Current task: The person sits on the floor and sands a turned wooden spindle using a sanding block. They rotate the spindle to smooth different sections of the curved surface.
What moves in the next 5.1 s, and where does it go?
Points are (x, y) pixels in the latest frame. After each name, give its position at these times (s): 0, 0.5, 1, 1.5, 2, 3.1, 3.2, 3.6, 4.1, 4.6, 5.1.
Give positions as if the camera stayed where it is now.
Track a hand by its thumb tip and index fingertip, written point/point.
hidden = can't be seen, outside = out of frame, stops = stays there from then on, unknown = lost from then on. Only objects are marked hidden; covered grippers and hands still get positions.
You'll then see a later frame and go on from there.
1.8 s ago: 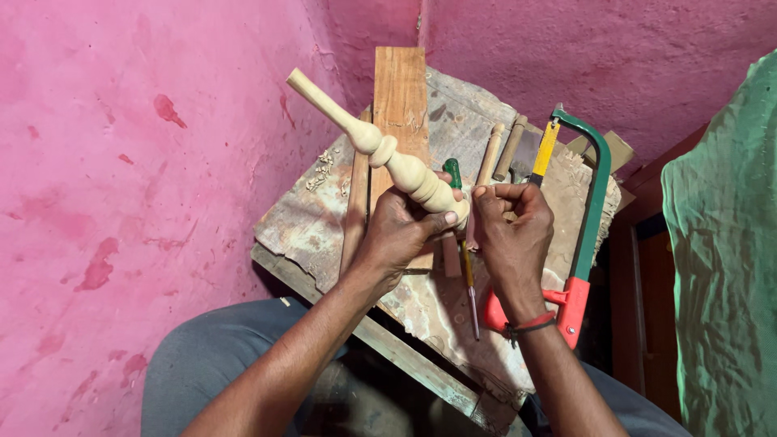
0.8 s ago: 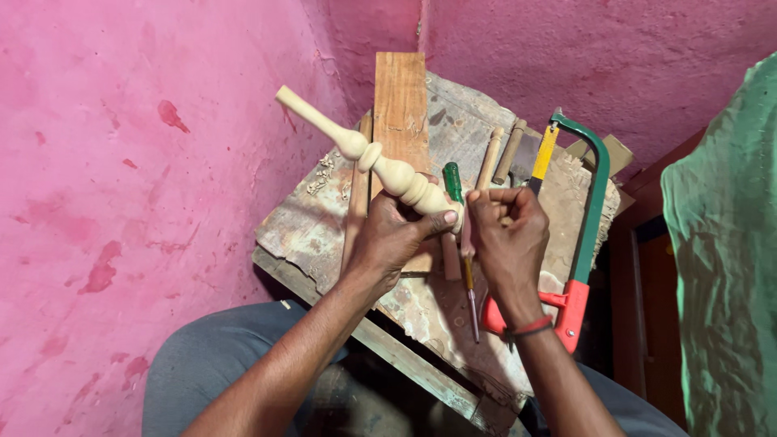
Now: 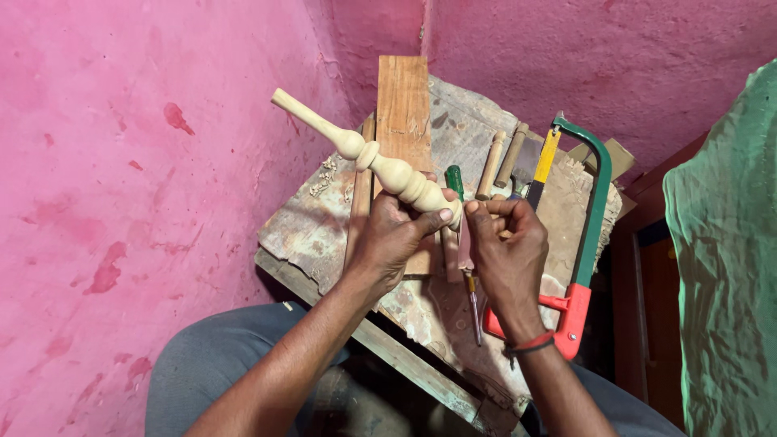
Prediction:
turned wooden spindle: (397, 176) (403, 174) (406, 172) (395, 173) (400, 172) (435, 191) (431, 182) (458, 185) (436, 186) (456, 177) (444, 186)
reddish-brown sandpaper block: (465, 238) (471, 230) (475, 219) (464, 235) (504, 214) (467, 203) (441, 203) (435, 202) (436, 206) (439, 195) (431, 209)
left hand: (450, 213)/(439, 180) (450, 214)/(439, 178) (453, 213)/(441, 177) (443, 216)/(434, 179) (445, 212)/(439, 181) (420, 178)/(448, 173) (412, 175)/(443, 167) (427, 184)/(455, 183) (425, 185)/(449, 178) (431, 173)/(450, 175) (423, 183)/(435, 177)
right hand: (476, 198)/(485, 206) (480, 195)/(487, 203) (481, 190)/(487, 205) (475, 198)/(485, 209) (516, 180)/(512, 184) (472, 197)/(472, 168) (450, 210)/(452, 180) (438, 210)/(450, 193) (439, 212)/(449, 193) (443, 206)/(453, 186) (435, 216)/(444, 201)

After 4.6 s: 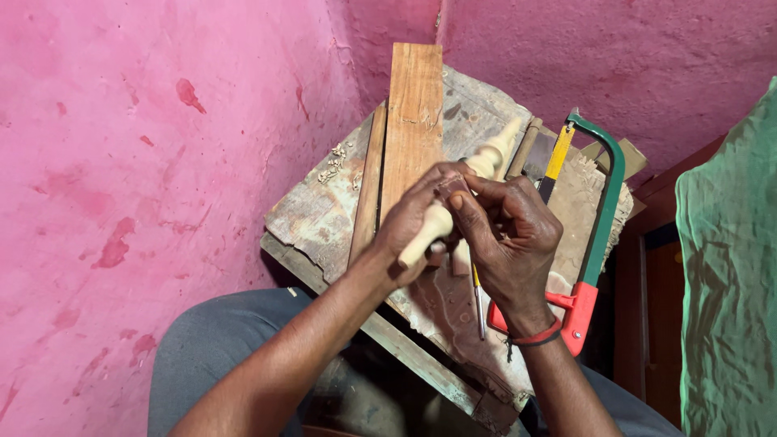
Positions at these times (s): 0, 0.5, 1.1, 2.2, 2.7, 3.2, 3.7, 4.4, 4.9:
turned wooden spindle: (469, 175) (455, 184) (458, 182) (446, 183) (455, 188) (460, 194) (446, 190) (457, 197) (443, 190)
reddish-brown sandpaper block: (452, 193) (443, 206) (445, 206) (441, 212) (439, 211) (435, 216) (441, 220) stops
left hand: (443, 171)/(463, 174) (435, 180)/(447, 175) (442, 173)/(458, 164) (437, 166)/(464, 178) (436, 174)/(465, 186) (439, 166)/(470, 185) (434, 165)/(463, 187) (437, 169)/(461, 180) (433, 164)/(459, 182)
right hand: (455, 203)/(466, 184) (447, 214)/(456, 199) (447, 214)/(456, 200) (444, 217)/(455, 206) (445, 220)/(456, 209) (439, 223)/(453, 209) stops

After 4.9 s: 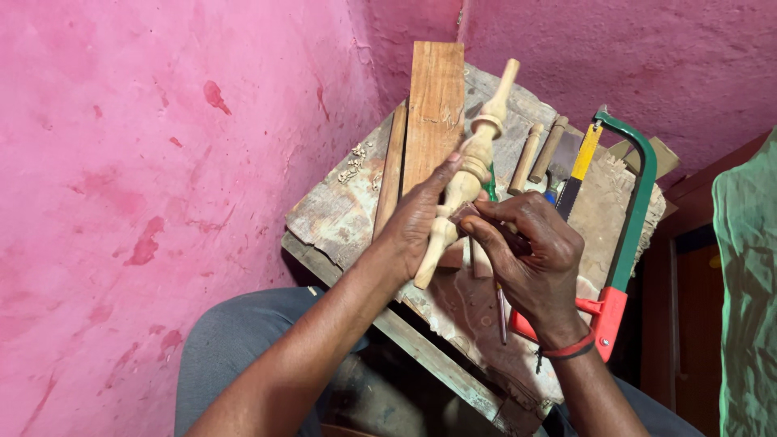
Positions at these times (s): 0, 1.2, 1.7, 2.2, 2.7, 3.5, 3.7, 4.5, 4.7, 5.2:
turned wooden spindle: (464, 186) (459, 185) (463, 185) (465, 194) (454, 189) (453, 185) (446, 185) (451, 193) stops
left hand: (454, 159)/(480, 177) (449, 154)/(478, 172) (450, 158)/(482, 183) (449, 155)/(488, 180) (446, 152)/(477, 170) (440, 149)/(470, 164) (434, 147)/(468, 166) (440, 159)/(469, 176) (447, 161)/(468, 165) (446, 163)/(466, 160)
right hand: (463, 222)/(476, 208) (462, 223)/(475, 206) (460, 222)/(473, 205) (461, 222)/(472, 207) (464, 225)/(475, 208) (466, 217)/(476, 205) (479, 215)/(486, 208) (480, 222)/(475, 201) (471, 225)/(470, 205) (463, 225)/(468, 208)

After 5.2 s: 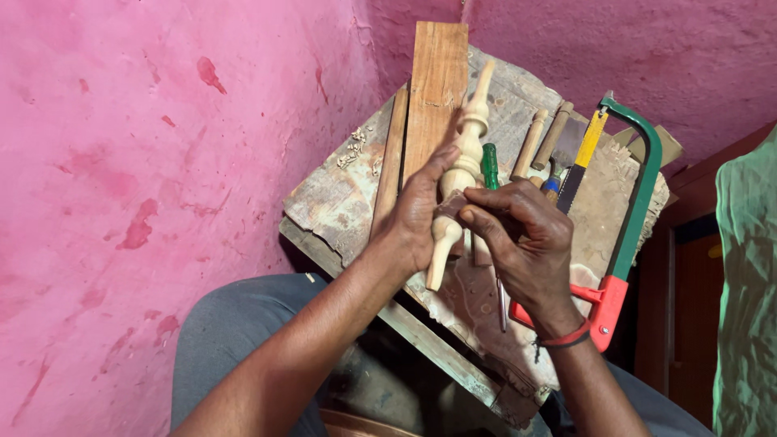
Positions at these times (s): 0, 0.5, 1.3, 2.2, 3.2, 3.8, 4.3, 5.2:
turned wooden spindle: (458, 181) (464, 186) (458, 182) (460, 186) (455, 182) (452, 185) (451, 192) (429, 132)
reddish-brown sandpaper block: (454, 206) (452, 210) (465, 207) (461, 210) (450, 208) (454, 211) (454, 220) (593, 187)
left hand: (452, 151)/(471, 149) (453, 151)/(475, 148) (451, 143)/(473, 153) (452, 150)/(475, 163) (443, 147)/(474, 157) (455, 149)/(476, 174) (454, 157)/(463, 176) (456, 132)/(468, 142)
right hand: (469, 215)/(474, 198) (467, 215)/(472, 197) (472, 212)/(477, 194) (475, 215)/(475, 199) (466, 217)/(472, 200) (469, 219)/(474, 198) (468, 220)/(470, 202) (613, 167)/(590, 166)

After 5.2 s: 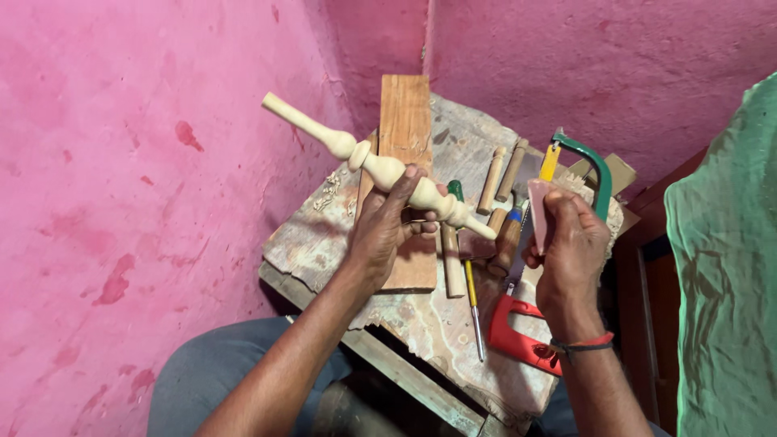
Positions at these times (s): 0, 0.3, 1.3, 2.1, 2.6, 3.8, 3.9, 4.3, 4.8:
turned wooden spindle: (388, 174) (387, 174) (370, 183) (389, 180) (390, 182) (404, 173) (413, 168) (403, 165) (405, 162)
reddish-brown sandpaper block: (540, 212) (517, 210) (451, 208) (466, 199) (463, 206) (461, 212) (465, 197) (457, 211) (460, 196)
left hand: (411, 172)/(426, 179) (408, 174)/(422, 169) (431, 201)/(413, 175) (442, 204)/(428, 175) (447, 204)/(431, 178) (446, 206)/(431, 184) (449, 209)/(434, 183) (447, 202)/(427, 175) (442, 200)/(421, 170)
right hand: (555, 194)/(536, 194) (529, 203)/(520, 195) (450, 228)/(456, 206) (463, 216)/(459, 193) (463, 216)/(459, 190) (461, 227)/(459, 196) (458, 224)/(461, 192) (458, 229)/(455, 188) (457, 227)/(455, 189)

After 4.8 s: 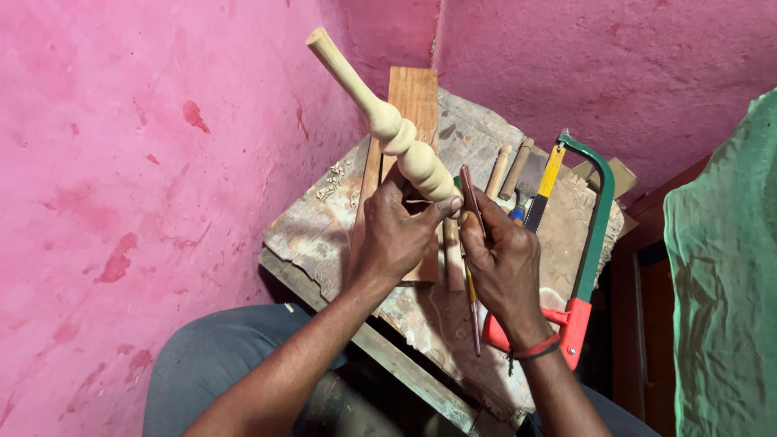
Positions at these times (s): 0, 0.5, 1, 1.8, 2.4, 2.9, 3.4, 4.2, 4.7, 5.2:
turned wooden spindle: (416, 161) (397, 162) (413, 161) (418, 171) (414, 167) (404, 175) (397, 165) (397, 165) (396, 169) (405, 170)
reddish-brown sandpaper block: (470, 198) (462, 212) (467, 209) (475, 200) (471, 201) (461, 207) (458, 213) (461, 201) (460, 214) (460, 214)

